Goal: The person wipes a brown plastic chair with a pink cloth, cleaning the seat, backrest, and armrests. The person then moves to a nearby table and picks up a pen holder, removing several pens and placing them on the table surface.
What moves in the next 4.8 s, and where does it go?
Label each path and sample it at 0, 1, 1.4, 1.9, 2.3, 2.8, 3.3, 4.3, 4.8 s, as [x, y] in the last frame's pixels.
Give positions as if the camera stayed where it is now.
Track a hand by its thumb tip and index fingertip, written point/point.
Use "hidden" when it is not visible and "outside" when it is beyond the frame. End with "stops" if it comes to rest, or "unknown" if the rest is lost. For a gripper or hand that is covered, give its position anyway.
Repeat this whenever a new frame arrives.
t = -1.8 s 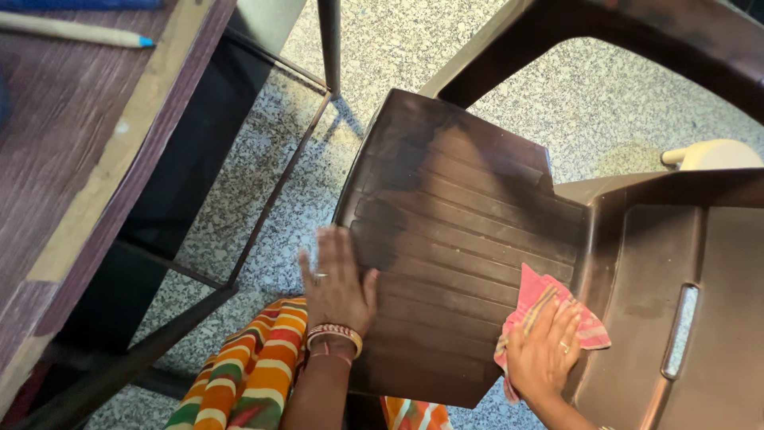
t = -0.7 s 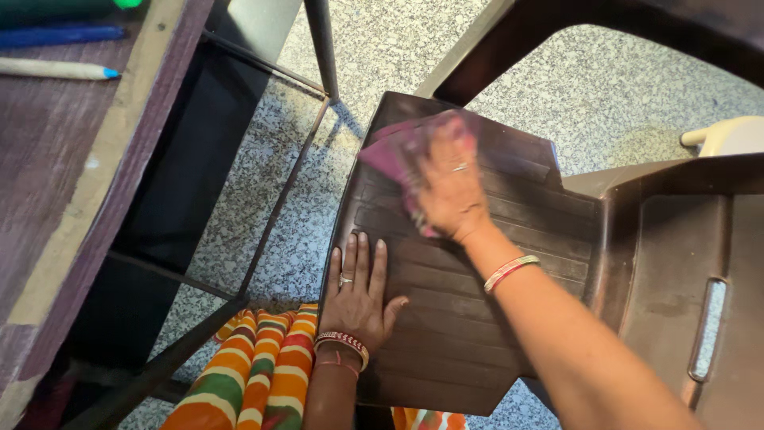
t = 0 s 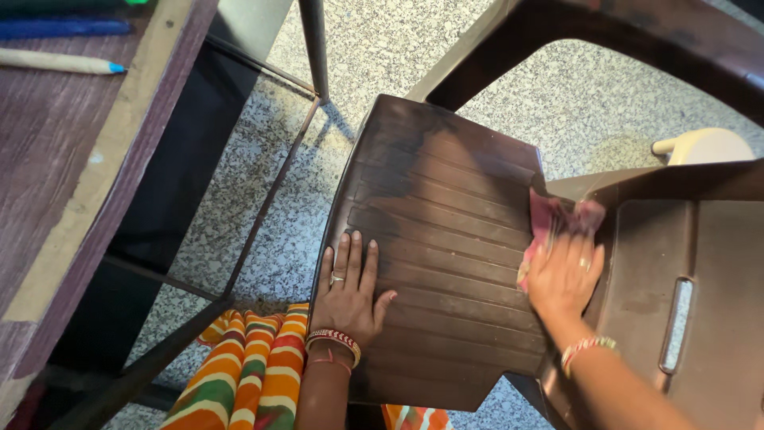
pink cloth: [557, 229] [538, 255] [528, 166] [448, 134] [368, 168] [460, 227] [562, 248] [506, 171] [322, 133]
left hand: [393, 291]/[370, 241] [384, 291]/[361, 241] [390, 289]/[367, 239] [402, 290]/[368, 235] [399, 285]/[349, 233] [395, 272]/[340, 222] [382, 264]/[341, 220] [377, 286]/[339, 242] [365, 291]/[327, 242]
right hand: [538, 250]/[564, 229] [507, 265]/[550, 247] [513, 165]/[553, 155] [407, 143]/[450, 106] [348, 224]/[340, 182] [450, 264]/[450, 231] [533, 267]/[562, 238] [461, 184]/[494, 165] [314, 139]/[328, 107]

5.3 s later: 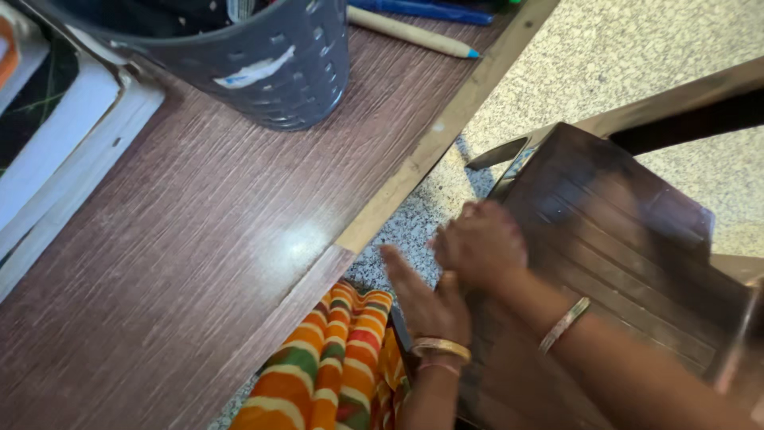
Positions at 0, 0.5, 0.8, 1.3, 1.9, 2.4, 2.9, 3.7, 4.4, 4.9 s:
pink cloth: [481, 203] [468, 250] [597, 203] [601, 293] [545, 361] outside outside hidden outside outside
left hand: [451, 268]/[388, 247] [464, 311]/[434, 280] [527, 352]/[507, 314] outside/[538, 401] outside/[520, 380] outside/[528, 415] outside outside outside unknown
right hand: [430, 250]/[450, 243] [464, 303]/[452, 258] [563, 238]/[599, 191] [576, 319]/[593, 284] [566, 362]/[552, 346] outside outside unknown

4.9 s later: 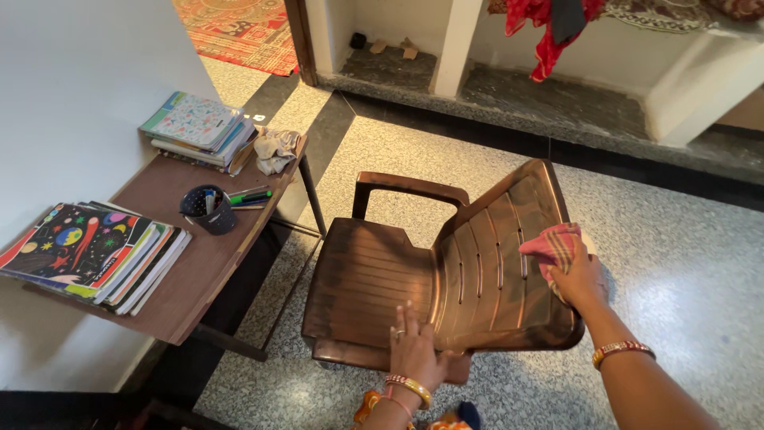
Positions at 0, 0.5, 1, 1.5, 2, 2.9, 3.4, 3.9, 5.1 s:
pink cloth: [554, 248] [553, 206] [539, 191] [536, 221] [526, 162] [538, 241] [526, 266] [543, 261] [391, 227]
left hand: [452, 355]/[430, 332] [572, 352]/[538, 296] [538, 311]/[525, 276] [546, 334]/[509, 278] [527, 318]/[510, 281] [550, 343]/[509, 290] [460, 391]/[431, 351] outside outside
right hand: [549, 271]/[577, 234] [547, 223]/[560, 221] [534, 209]/[559, 184] [521, 253]/[532, 215] [522, 181]/[530, 149] [526, 267]/[540, 234] [517, 289]/[537, 259] [530, 284]/[552, 256] [405, 222]/[395, 213]

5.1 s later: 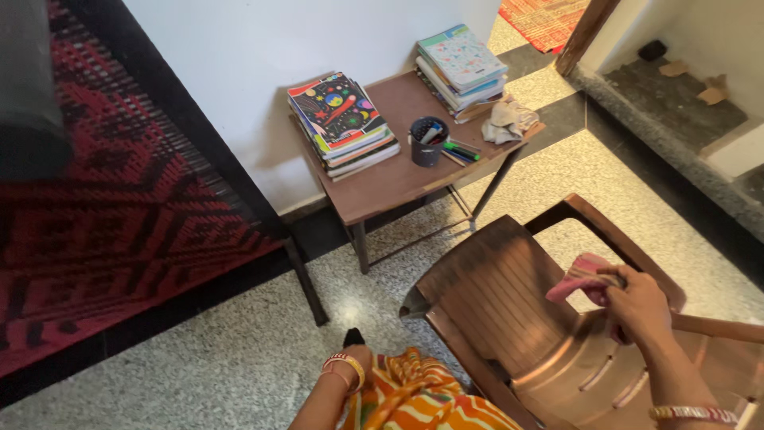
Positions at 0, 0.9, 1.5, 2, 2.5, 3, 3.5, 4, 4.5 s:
pink cloth: [587, 282] [473, 193] [479, 222] [440, 220] [421, 198] [417, 139] [444, 120] [387, 69] [369, 76]
left hand: [369, 384]/[361, 370] [375, 224]/[371, 203] [396, 206]/[395, 189] [392, 196]/[397, 185] [391, 190]/[396, 182] [406, 179]/[411, 158] [399, 167]/[398, 147] [392, 143]/[389, 119] [374, 139]/[370, 124]
right hand: [612, 290]/[602, 272] [500, 226]/[505, 210] [496, 251]/[500, 240] [458, 257]/[465, 254] [440, 241]/[449, 234] [440, 188]/[448, 184] [458, 157]/[466, 164] [391, 125]/[385, 134] [415, 143]/[412, 151]

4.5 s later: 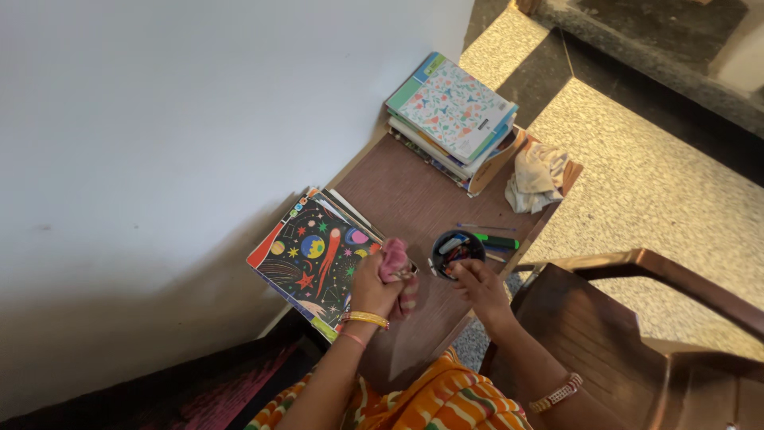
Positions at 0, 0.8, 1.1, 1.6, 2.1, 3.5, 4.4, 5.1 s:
pink cloth: [398, 270] [424, 315] [433, 329] stops
dark perforated pen holder: [457, 254] [457, 254] [451, 254] [443, 277] [446, 271] [447, 271] [443, 276] [437, 284]
left hand: [403, 281]/[390, 259] [417, 332]/[407, 288] [427, 307]/[413, 274] [421, 298]/[415, 264] [423, 298]/[420, 264] [425, 303]/[421, 268] stops
right hand: [460, 267]/[453, 267] [497, 255]/[497, 252] [461, 271]/[465, 260] [457, 287]/[468, 275] [458, 275]/[454, 266] [489, 268]/[499, 261] [460, 261]/[458, 255] [444, 285]/[438, 269]

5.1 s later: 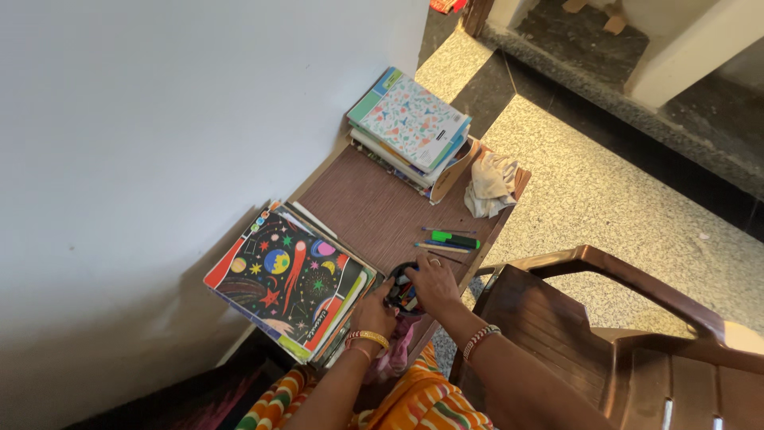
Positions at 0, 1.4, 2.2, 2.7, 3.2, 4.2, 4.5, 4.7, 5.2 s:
left hand: [395, 310]/[394, 277] [391, 311]/[391, 279] [391, 315]/[386, 287] [394, 324]/[387, 294] [399, 325]/[389, 291] [391, 317]/[381, 292] stops
right hand: [418, 287]/[410, 273] [453, 267]/[455, 262] [423, 285]/[416, 276] [424, 283]/[423, 276] [418, 286]/[421, 277] [454, 250]/[460, 250] [449, 245]/[452, 240] [426, 248]/[426, 242] [402, 297]/[393, 291]

